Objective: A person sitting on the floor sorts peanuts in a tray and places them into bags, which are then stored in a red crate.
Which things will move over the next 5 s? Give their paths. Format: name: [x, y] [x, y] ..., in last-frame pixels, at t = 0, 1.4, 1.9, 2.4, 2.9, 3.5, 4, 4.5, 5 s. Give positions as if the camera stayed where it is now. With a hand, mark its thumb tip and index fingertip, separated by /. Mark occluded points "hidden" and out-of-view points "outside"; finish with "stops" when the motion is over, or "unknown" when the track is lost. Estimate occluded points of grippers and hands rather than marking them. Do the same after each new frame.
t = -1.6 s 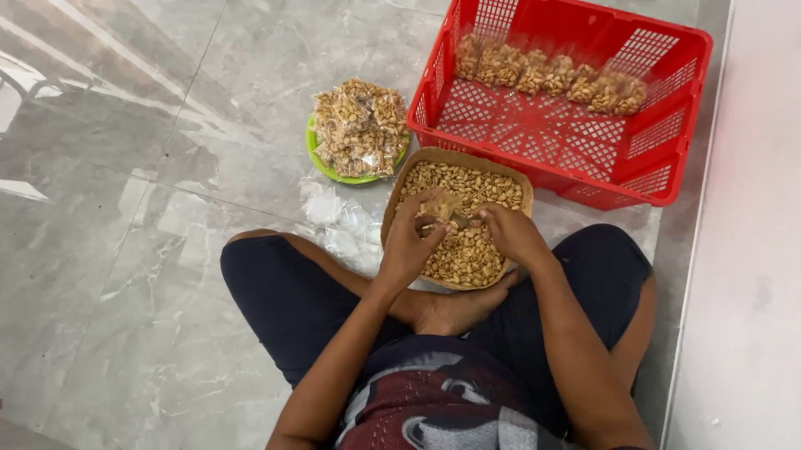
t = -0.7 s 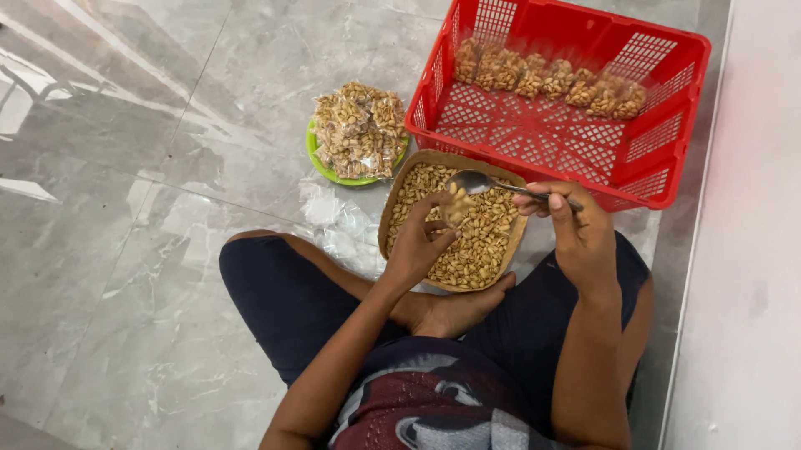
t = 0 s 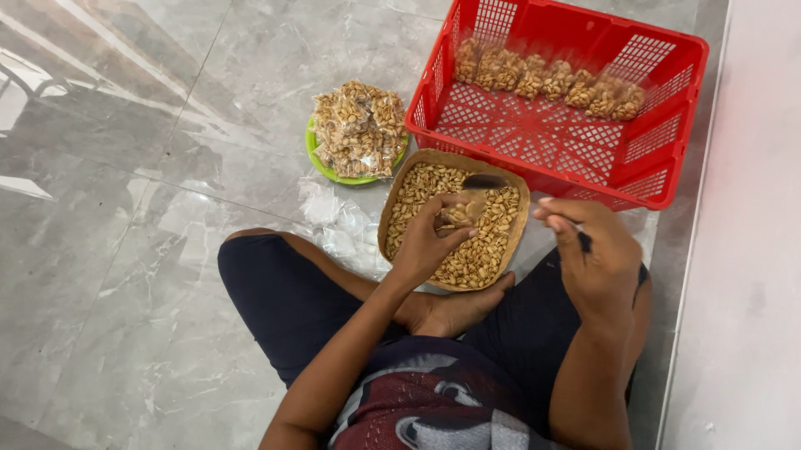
metal spoon: [513, 195] [517, 208] [518, 207] [505, 229] [502, 216] [517, 191] [476, 232] [549, 185] [544, 188]
small clear plastic peanut bag: [463, 212] [475, 218] [480, 220] [474, 222] [472, 218] [462, 220] [442, 208] [457, 218] [462, 223]
left hand: [472, 229]/[466, 201] [477, 230]/[472, 198] [471, 224]/[477, 217] [477, 232]/[472, 207] [474, 229]/[472, 199] [466, 224]/[467, 209] [454, 215]/[450, 198] [464, 232]/[461, 204] [469, 239]/[468, 215]
right hand: [549, 213]/[540, 206] [544, 217]/[533, 214] [547, 210]/[535, 209] [520, 226]/[514, 226] [514, 231]/[510, 226] [552, 185]/[538, 180] [490, 220]/[486, 224] [603, 184]/[575, 179] [596, 185]/[571, 184]

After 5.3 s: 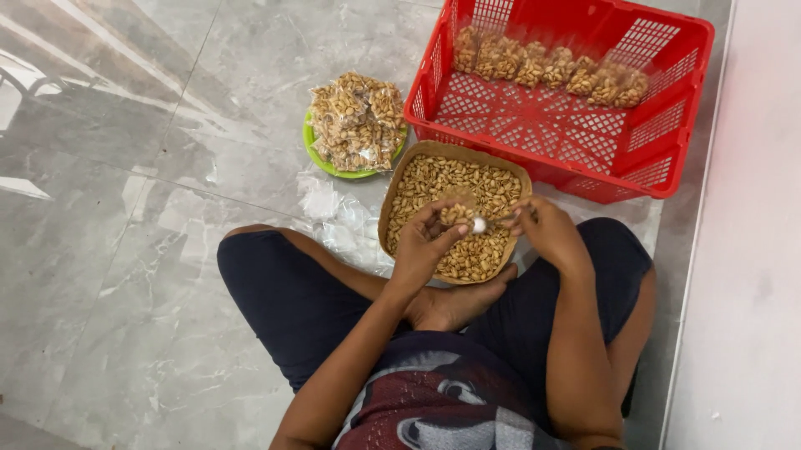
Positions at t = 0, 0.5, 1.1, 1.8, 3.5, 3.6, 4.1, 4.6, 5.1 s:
small clear plastic peanut bag: [457, 212] [457, 213] [461, 208] [465, 204] [440, 191] [434, 195] [420, 177] [452, 196] [490, 219]
left hand: [466, 227]/[459, 201] [469, 224]/[457, 203] [463, 213]/[459, 210] [462, 217]/[463, 219] [431, 199]/[437, 179] [424, 196]/[433, 180] [403, 182]/[416, 172] [439, 196]/[451, 188] [486, 225]/[492, 204]
right hand: [521, 214]/[510, 213] [462, 219]/[462, 201] [458, 208]/[456, 210] [470, 201]/[467, 208] [594, 449]/[611, 428] [601, 443]/[621, 420] [596, 424]/[621, 402] [593, 409]/[599, 405] [520, 239]/[524, 208]

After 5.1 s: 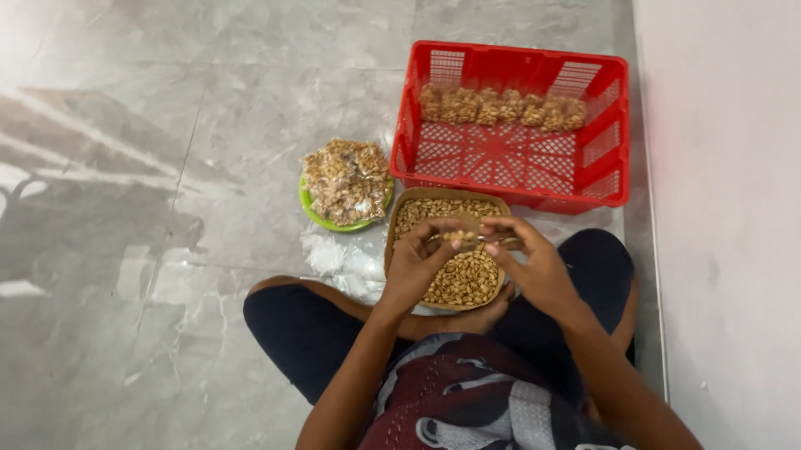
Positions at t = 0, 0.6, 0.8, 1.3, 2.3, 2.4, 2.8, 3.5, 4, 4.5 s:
small clear plastic peanut bag: [461, 235] [457, 247] [463, 253] [455, 247] [443, 239] [454, 243] [455, 236] [487, 223] [518, 151] [523, 137]
left hand: [458, 240]/[459, 222] [456, 242]/[453, 241] [460, 244]/[458, 242] [456, 245]/[454, 239] [456, 243]/[442, 240] [465, 247]/[450, 237] [453, 245]/[455, 242] [332, 268]/[307, 249] [281, 284]/[276, 283] [280, 283]/[276, 287]
right hand: [488, 247]/[486, 221] [461, 247]/[465, 239] [465, 252]/[472, 246] [455, 250]/[460, 247] [438, 261]/[448, 229] [449, 251]/[452, 229] [457, 249]/[457, 245] [497, 226]/[494, 225] [529, 148]/[526, 147] [523, 137]/[518, 135]

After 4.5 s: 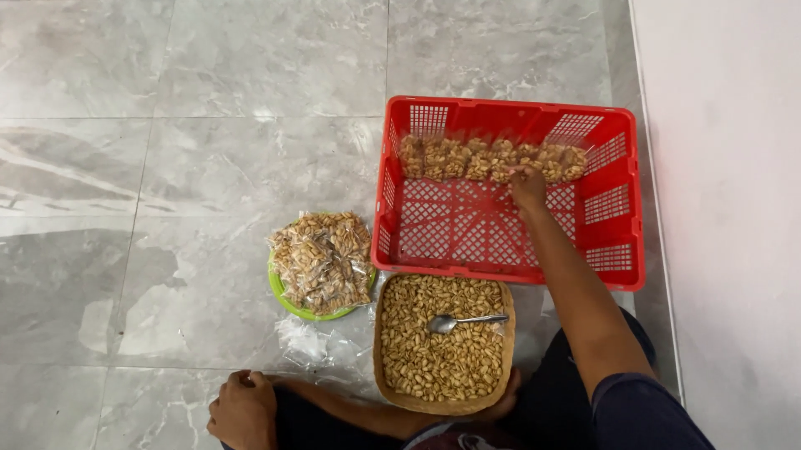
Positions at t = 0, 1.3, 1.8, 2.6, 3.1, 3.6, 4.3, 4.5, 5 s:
small clear plastic peanut bag: [513, 174] [522, 167] [532, 175] stops
small clear plastic bag: hidden hidden hidden hidden [340, 342] [355, 362] [448, 389] [450, 394] [454, 398]
left hand: [253, 378]/[250, 378] [254, 374]/[252, 376] [252, 376]/[248, 378] [356, 363]/[354, 348] [349, 360]/[348, 355] [353, 371]/[334, 352] [450, 393]/[445, 388] [449, 395]/[441, 396] [454, 405]/[447, 398]
right hand: [513, 172]/[507, 169] [511, 173]/[517, 167] [570, 234]/[578, 213] [591, 325]/[595, 304] [586, 334]/[589, 312] [485, 372]/[476, 355] [460, 403]/[455, 390] [466, 405]/[464, 392] [463, 413]/[456, 411]

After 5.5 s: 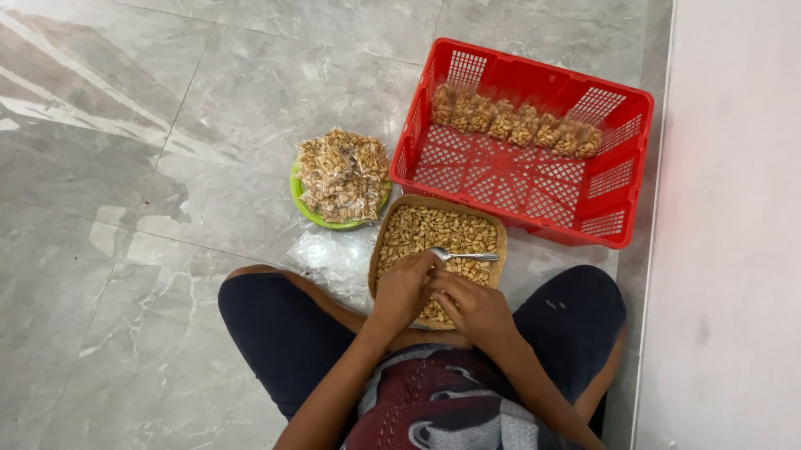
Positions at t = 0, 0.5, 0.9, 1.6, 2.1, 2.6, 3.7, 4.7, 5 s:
metal spoon: [462, 256] [462, 256] [457, 255] [464, 248] [447, 258] [492, 239] [464, 245] [460, 268] [496, 240]
small clear plastic bag: [432, 278] [425, 285] [409, 259] [401, 254] [408, 259] [408, 248] [433, 248] [417, 248] [422, 250]
left hand: [432, 285]/[440, 268] [427, 302]/[438, 268] [410, 275]/[416, 248] [408, 277]/[399, 241] [414, 277]/[407, 244] [414, 264]/[409, 235] [434, 261]/[422, 233] [424, 256]/[420, 236] [425, 259]/[425, 240]
right hand: [438, 295]/[433, 288] [425, 301]/[431, 297] [465, 252]/[459, 242] [474, 254]/[469, 250] [466, 253]/[456, 253] [519, 230]/[503, 235] [467, 257]/[461, 248] [483, 259]/[472, 264] [529, 236]/[512, 239]

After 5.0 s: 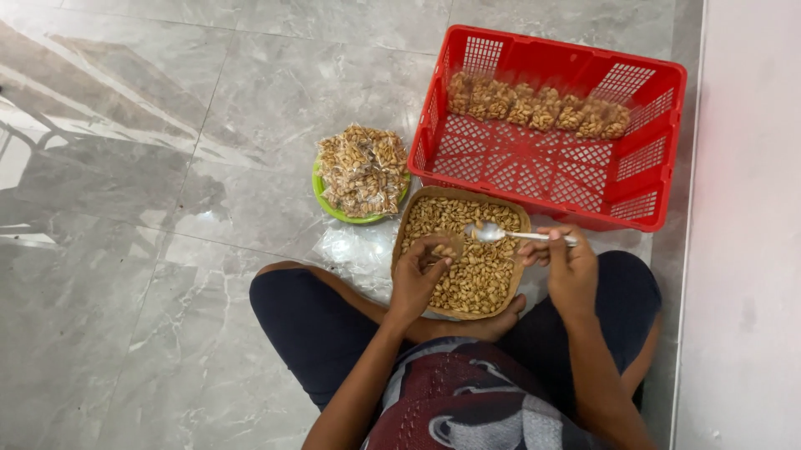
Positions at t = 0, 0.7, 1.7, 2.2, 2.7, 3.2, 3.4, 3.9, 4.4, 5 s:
metal spoon: [521, 235] [481, 251] [471, 275] [508, 243] [520, 228] [522, 223] [514, 234] [496, 241] [475, 255] [474, 247]
small clear plastic bag: [446, 250] [459, 250] [438, 251] [444, 250] [451, 249] [458, 247] [450, 253] [461, 245] [452, 250] [449, 247]
left hand: [449, 259]/[447, 240] [465, 258]/[463, 233] [451, 256]/[446, 244] [446, 257]/[443, 235] [455, 259]/[455, 235] [455, 261]/[454, 238] [450, 259]/[453, 241] [456, 258]/[455, 236] stops
right hand: [555, 230]/[537, 234] [496, 258]/[492, 250] [480, 267]/[478, 273] [541, 235]/[524, 241] [559, 222]/[537, 227] [561, 223]/[542, 225] [549, 234]/[536, 235] [512, 261]/[502, 253] [494, 274]/[486, 265] [491, 270]/[484, 262]

